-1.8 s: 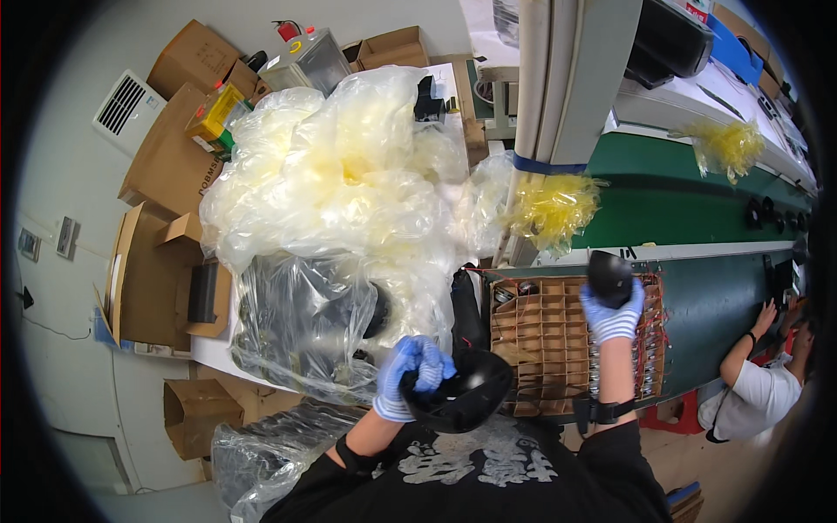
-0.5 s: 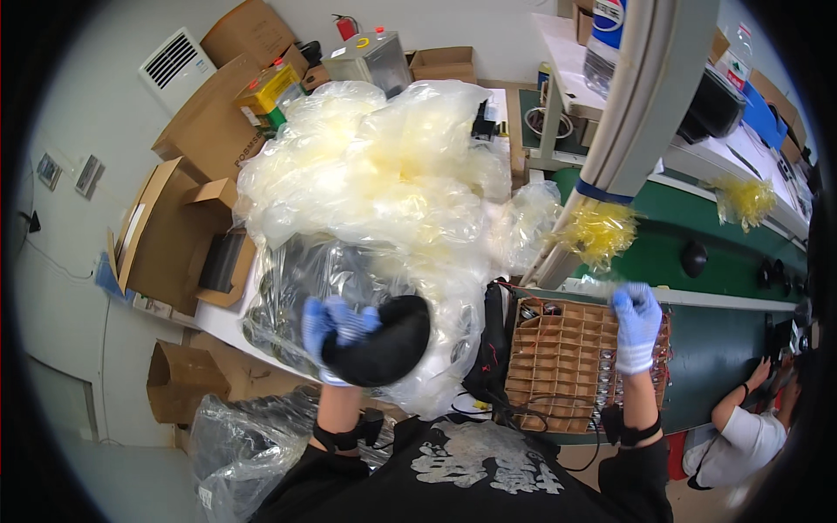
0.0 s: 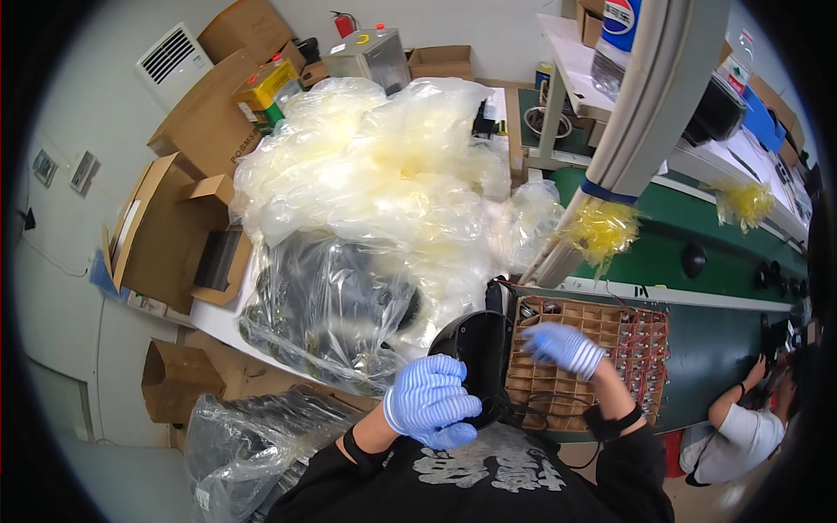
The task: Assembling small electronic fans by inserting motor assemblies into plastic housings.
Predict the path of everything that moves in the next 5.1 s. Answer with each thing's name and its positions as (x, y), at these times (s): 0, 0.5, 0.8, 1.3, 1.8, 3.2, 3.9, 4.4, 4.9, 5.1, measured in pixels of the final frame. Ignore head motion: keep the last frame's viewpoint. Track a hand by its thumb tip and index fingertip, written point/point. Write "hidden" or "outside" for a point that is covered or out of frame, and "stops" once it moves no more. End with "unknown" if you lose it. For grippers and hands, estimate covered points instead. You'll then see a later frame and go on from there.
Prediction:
black housing half with grille: (471, 363) (510, 371) (482, 398) (479, 392) stops
left hand: (473, 424)/(472, 408) (493, 367)/(496, 337) (483, 361)/(499, 371) (470, 369)/(499, 375) (454, 363)/(488, 377) stops
right hand: (536, 338)/(528, 332) (527, 382)/(528, 341) (510, 403)/(506, 352) (614, 345)/(620, 353) (619, 350)/(622, 351) (602, 351)/(612, 347) (615, 331)/(622, 335) (622, 337)/(620, 339) (629, 357)/(636, 355) (642, 363)/(645, 363)

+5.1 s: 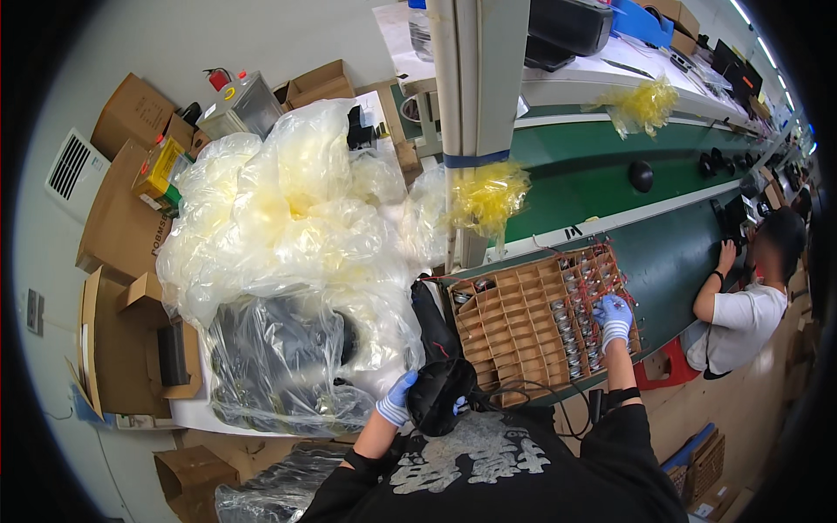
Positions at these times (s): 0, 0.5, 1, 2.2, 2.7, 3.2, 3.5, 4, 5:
black housing half with grille: (439, 395) (439, 397) (439, 397) (436, 395) (375, 386) (372, 389) (386, 403) (420, 422) (431, 418)
round metal motor with red wire: hidden (598, 301) (572, 295) (497, 326) (531, 316) (466, 498) (432, 441) (426, 424) (437, 422)
left hand: (410, 372)/(452, 373) (408, 371)/(450, 371) (411, 372)/(453, 367) (402, 367)/(447, 361) (361, 362)/(419, 344) (357, 361)/(422, 340) (372, 371)/(431, 350) (409, 410)/(443, 380) (407, 413)/(449, 380)
right hand: (603, 297)/(607, 296) (609, 294)/(604, 290) (577, 294)/(576, 278) (487, 328)/(514, 315) (533, 328)/(535, 302) (508, 492)/(474, 479) (470, 447)/(460, 408) (457, 434)/(448, 412) (463, 424)/(462, 409)

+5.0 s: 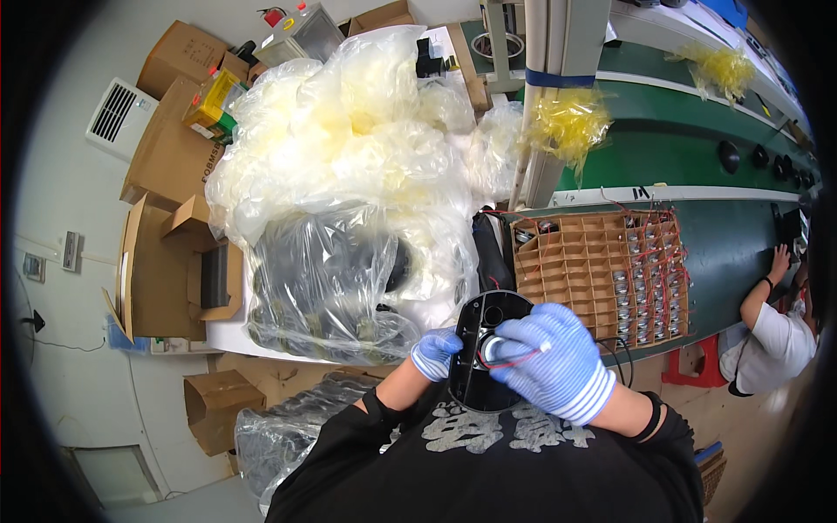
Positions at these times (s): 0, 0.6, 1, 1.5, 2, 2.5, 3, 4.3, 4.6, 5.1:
black housing half with grille: (487, 348) (566, 274) (660, 177) (657, 157) (664, 133) stops
round metal motor with red wire: (497, 350) (566, 278) (659, 177) (659, 157) (663, 135) (663, 135) (663, 135) (663, 135) (663, 135) hidden
black plastic housing half: hidden hidden (397, 259) (390, 266) (449, 276) (444, 267) (459, 261) (450, 318) (470, 331) (482, 336)
left hand: (452, 348)/(500, 319) (480, 287)/(499, 275) (411, 288)/(389, 273) (403, 264)/(379, 253) (435, 272)/(415, 254) (449, 265)/(425, 246) (453, 263)/(434, 242) (442, 309)/(433, 284) (456, 313)/(465, 289) (428, 286)/(472, 300)
right hand: (510, 367)/(512, 349) (597, 262)/(588, 250) (669, 187)/(669, 188) (668, 170)/(663, 171) (503, 296)/(509, 261) (475, 421)/(468, 411) (474, 317)/(483, 311) (602, 151)/(639, 133) (539, 321)/(534, 243) (618, 260)/(565, 223)

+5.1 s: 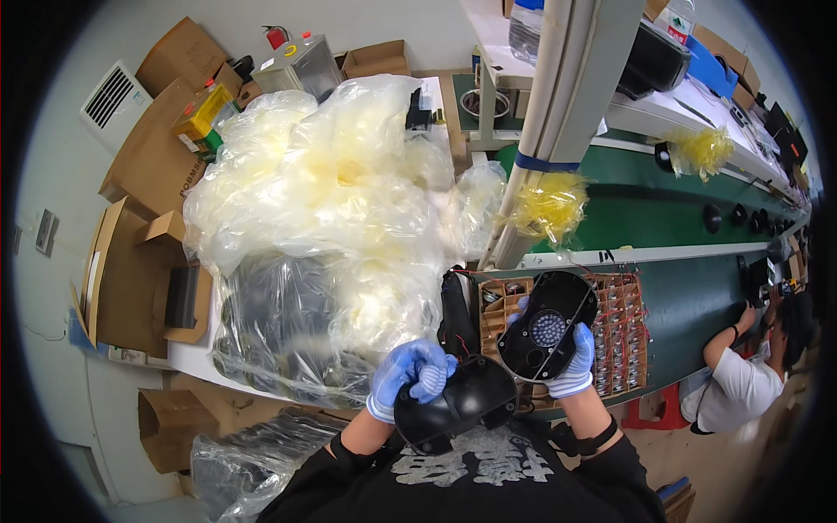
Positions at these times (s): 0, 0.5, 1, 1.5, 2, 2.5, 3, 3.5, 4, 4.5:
black plastic housing half: (458, 399) (479, 383) (458, 361) (424, 390) (393, 357) (502, 386) (649, 216) (698, 241) stops
black housing half with grille: (548, 326) (645, 270) (546, 330) (541, 338) (541, 338) (541, 338) (541, 338) (539, 335) (510, 386) (501, 421)
left hand: (405, 347)/(445, 361) (428, 346)/(438, 377) (404, 332)/(417, 363) (367, 323)/(383, 343) (328, 308)/(349, 337) (483, 358)/(483, 374) (462, 362)/(471, 342) (446, 365)/(458, 353) (470, 350)/(493, 348) (466, 422)/(502, 386)
right hand: (581, 330)/(535, 293) (667, 272)/(632, 243) (539, 350)/(564, 316) (525, 363)/(524, 359) (565, 221)/(575, 236) (504, 367)/(492, 368) (647, 238)/(638, 238) (531, 357)/(551, 312) (540, 360)/(492, 369) (529, 358)/(515, 358)

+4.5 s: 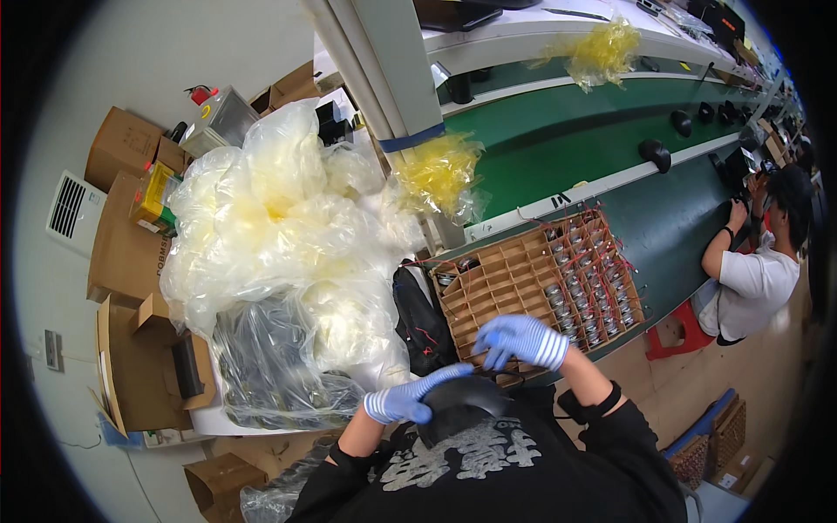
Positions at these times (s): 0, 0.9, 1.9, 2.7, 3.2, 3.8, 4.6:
black housing half with grille: (463, 405) (468, 416) (443, 410) (384, 383) (370, 379) (379, 389) (405, 390)
round metal motor with red wire: hidden (583, 265) (503, 324) (504, 308) (512, 354) (446, 451) (403, 391)
left hand: (427, 414)/(471, 367) (453, 444)/(483, 378) (430, 438)/(463, 380) (353, 368)/(420, 348) (360, 363)/(412, 342) (377, 371)/(423, 349) (402, 376)/(436, 363)
right hand: (490, 332)/(481, 334) (578, 259)/(577, 261) (536, 270)/(535, 266) (511, 319)/(506, 315) (518, 379)/(506, 311) (473, 467)/(447, 427) (439, 400)/(424, 381)

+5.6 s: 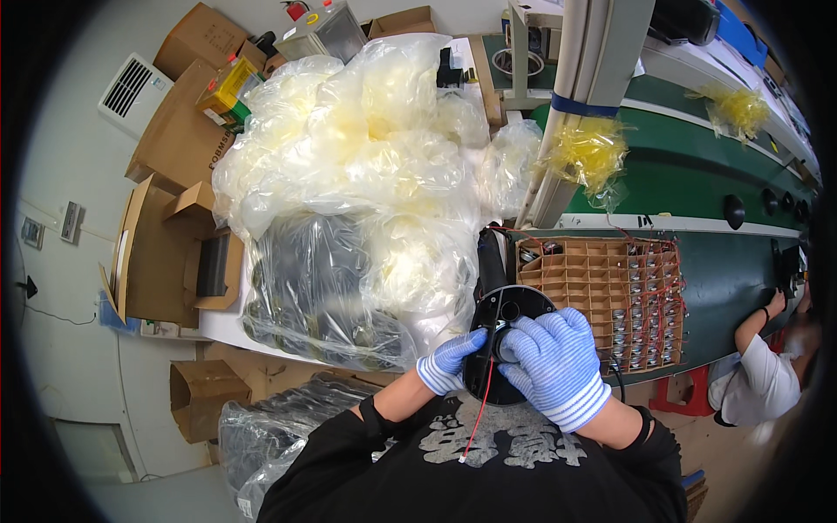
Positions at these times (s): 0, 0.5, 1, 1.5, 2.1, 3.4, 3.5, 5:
black housing half with grille: (506, 343) (548, 327) (675, 202) (699, 180) (689, 188) stops
round metal motor with red wire: (507, 343) (545, 338) (673, 203) (699, 182) (689, 189) stops
taped pair of black housing halves: hidden hidden hidden (375, 327) (375, 330) (420, 331) (421, 330) (480, 372)
left hand: (478, 331)/(510, 327) (509, 322)/(538, 332) (427, 318)/(415, 302) (397, 332)/(375, 317) (395, 339)/(357, 319) (418, 324)/(404, 315) (418, 321)/(405, 316) (455, 411)/(462, 340)
right hand: (513, 373)/(513, 342) (563, 309)/(555, 289) (682, 229)/(681, 228) (704, 194)/(698, 193) (622, 244)/(618, 235) (441, 357)/(435, 333) (446, 356)/(443, 333) (502, 352)/(510, 325)

